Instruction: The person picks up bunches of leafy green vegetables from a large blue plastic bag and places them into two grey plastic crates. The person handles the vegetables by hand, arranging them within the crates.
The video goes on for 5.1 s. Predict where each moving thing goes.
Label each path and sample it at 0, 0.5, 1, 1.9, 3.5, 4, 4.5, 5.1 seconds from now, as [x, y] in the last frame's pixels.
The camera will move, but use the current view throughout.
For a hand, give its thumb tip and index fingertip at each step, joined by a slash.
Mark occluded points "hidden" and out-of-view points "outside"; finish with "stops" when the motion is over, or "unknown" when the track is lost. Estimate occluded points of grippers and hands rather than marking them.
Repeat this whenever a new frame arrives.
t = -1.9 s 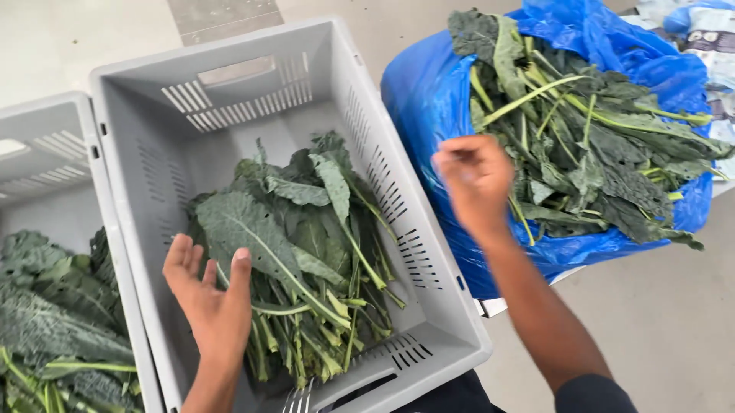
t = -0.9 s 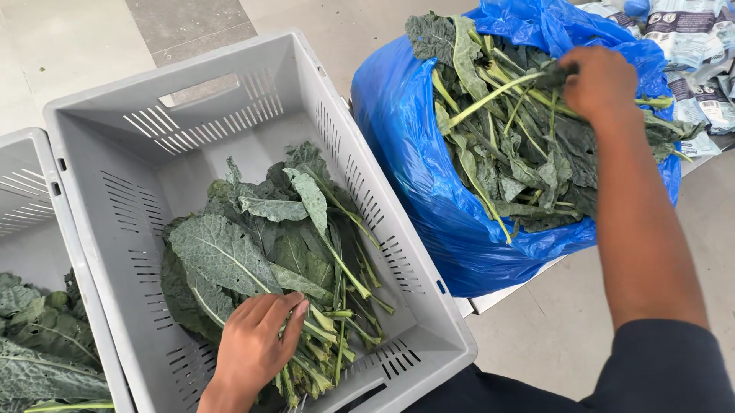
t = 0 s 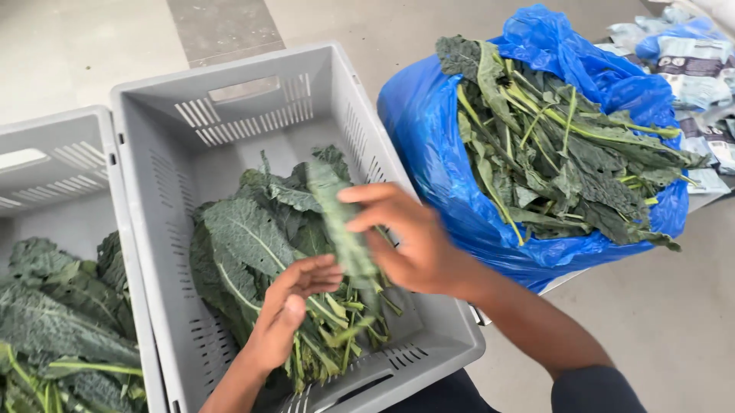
narrow kale leaf with long pale stem: [343, 229] [310, 235] [315, 230] hidden hidden hidden hidden hidden
dark crinkled kale leaf: hidden hidden hidden hidden [652, 112] hidden hidden [315, 281]
left hand: [310, 291]/[327, 259] [333, 282]/[327, 277] [331, 266]/[330, 265] [43, 301]/outside [366, 311]/[361, 302] [368, 313]/[361, 305] [358, 303]/[344, 282] [300, 269]/[332, 269]
right hand: [371, 228]/[362, 223] [332, 226]/[336, 204] [357, 220]/[353, 181] [346, 218]/[348, 207] [692, 109]/[683, 108] unknown

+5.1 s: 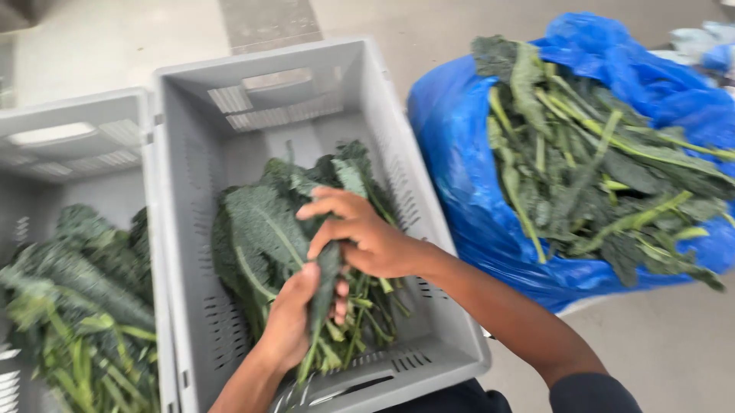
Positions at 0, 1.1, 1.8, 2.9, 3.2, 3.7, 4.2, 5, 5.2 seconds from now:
dark crinkled kale leaf: [324, 281] [343, 226] [84, 259] hidden hidden hidden hidden hidden hidden
small rounded kale leaf with thin stem: [578, 184] [578, 184] [578, 184] [578, 184] [578, 184] [561, 189] [546, 204] [499, 162] [338, 240]
left hand: [311, 266]/[343, 270] [332, 245]/[315, 252] [69, 277]/[53, 279] [215, 319]/[205, 314] [265, 314]/[255, 311] [238, 306]/[226, 308] [253, 312]/[245, 309] [293, 322]/[284, 316] [309, 306]/[297, 275]
right hand: [338, 255]/[319, 251] [363, 204]/[360, 201] [383, 195]/[379, 190] [586, 220]/[603, 208] [580, 237]/[603, 202] [582, 209]/[573, 185] [563, 221]/[548, 202] [512, 190]/[517, 164] [340, 256]/[341, 223]

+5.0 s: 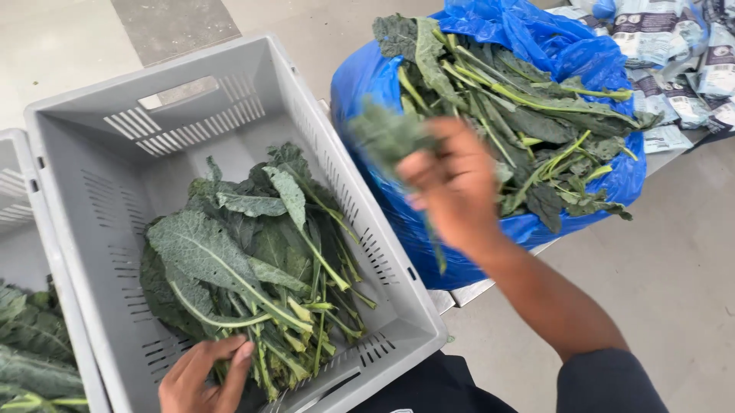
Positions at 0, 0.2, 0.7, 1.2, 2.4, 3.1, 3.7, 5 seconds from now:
small rounded kale leaf with thin stem: [396, 143] [268, 251] [254, 282] [260, 277] [219, 278] [227, 268] [211, 284] [211, 284]
left hand: [248, 343]/[236, 340] [257, 324]/[240, 296] [246, 285]/[249, 280] [244, 283]/[241, 272] [236, 283]/[238, 272] [223, 277]/[244, 276] [247, 306]/[234, 293] [275, 321]/[270, 311]
right hand: [411, 167]/[417, 142] [272, 267]/[270, 233] [268, 278]/[268, 274] [268, 272]/[271, 273] [258, 317]/[254, 307] [276, 271]/[281, 262] [506, 114]/[521, 88] [588, 89]/[579, 86]

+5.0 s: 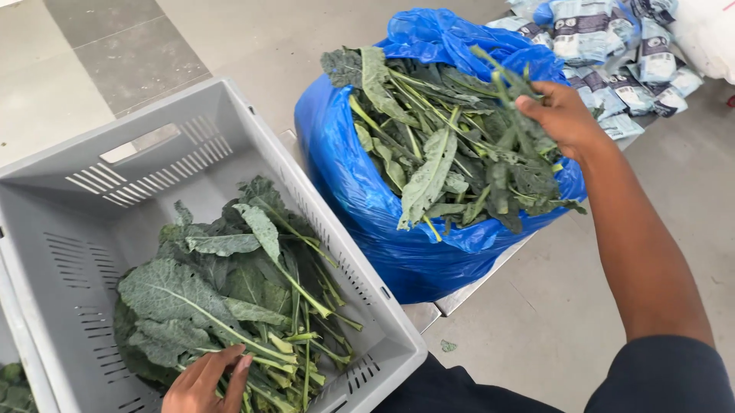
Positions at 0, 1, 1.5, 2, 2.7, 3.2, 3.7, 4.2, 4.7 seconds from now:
grey-green tapered kale leaf: [523, 115] [462, 196] [284, 281] [272, 288] [286, 299] [281, 282] [279, 246] stops
small narrow kale leaf with holes: hidden hidden hidden hidden hidden hidden [457, 81] [463, 82] [482, 74]
left hand: [245, 360]/[240, 350] [276, 361]/[246, 336] [298, 360]/[248, 302] [216, 305]/[224, 293] [215, 297]/[215, 286] [264, 319]/[223, 281] [262, 329]/[235, 300] [263, 335]/[247, 316] [270, 337]/[256, 318]
right hand: [524, 97]/[517, 95] [515, 182]/[471, 160] [250, 300]/[274, 292] [235, 282]/[237, 280] [251, 296]/[244, 277] [255, 275]/[248, 255] [491, 110]/[490, 98] [481, 86]/[484, 82] [509, 62]/[509, 58]

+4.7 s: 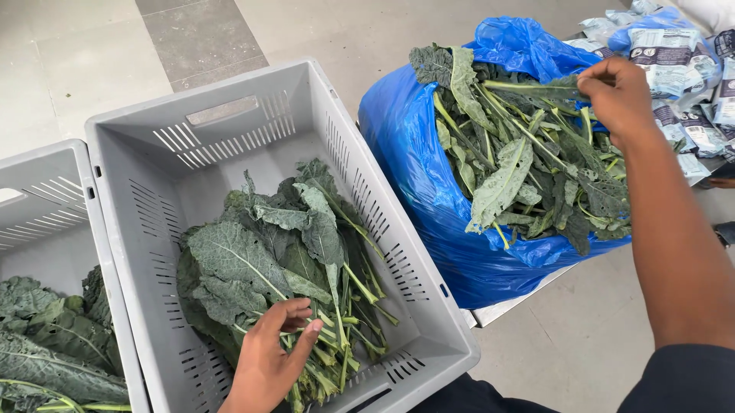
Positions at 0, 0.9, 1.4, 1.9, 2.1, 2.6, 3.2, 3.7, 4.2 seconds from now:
small narrow kale leaf with holes: [551, 89] [337, 300] [311, 277] [323, 268] [317, 259] [312, 262] [7, 320] hidden hidden
left hand: [317, 324]/[302, 303] [334, 329]/[329, 297] [296, 291]/[312, 290] [314, 302]/[300, 283] [307, 303]/[302, 277] [312, 301]/[293, 259] [9, 335]/outside outside [214, 312]/[200, 296]
right hand: [583, 81]/[583, 77] [347, 298]/[323, 267] [327, 270]/[314, 238] [329, 248]/[334, 236] [324, 278]/[309, 248] [328, 265]/[318, 239] [325, 258]/[322, 243] [318, 263]/[319, 251] [445, 203]/[451, 195]

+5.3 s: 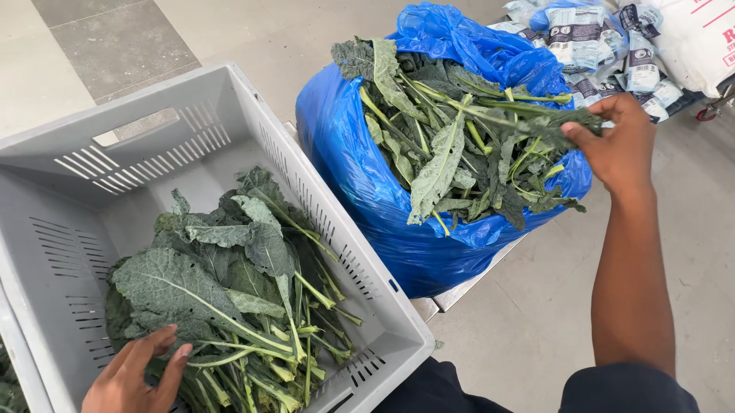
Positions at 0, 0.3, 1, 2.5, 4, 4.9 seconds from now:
long dark ragged kale leaf: [540, 124] [556, 112] [554, 254] hidden hidden hidden
pale kale leaf with holes: [438, 170] [438, 170] [438, 170] hidden [415, 106] outside
left hand: [186, 348]/[169, 331] [189, 349]/[171, 329] [219, 362]/[207, 333] [238, 325]/[220, 298] [230, 350]/[218, 314] [260, 281]/[254, 263]
right hand: [567, 128]/[587, 116] [591, 97]/[604, 97] [529, 135]/[522, 126] [242, 270]/[217, 246] [446, 104]/[437, 112] outside

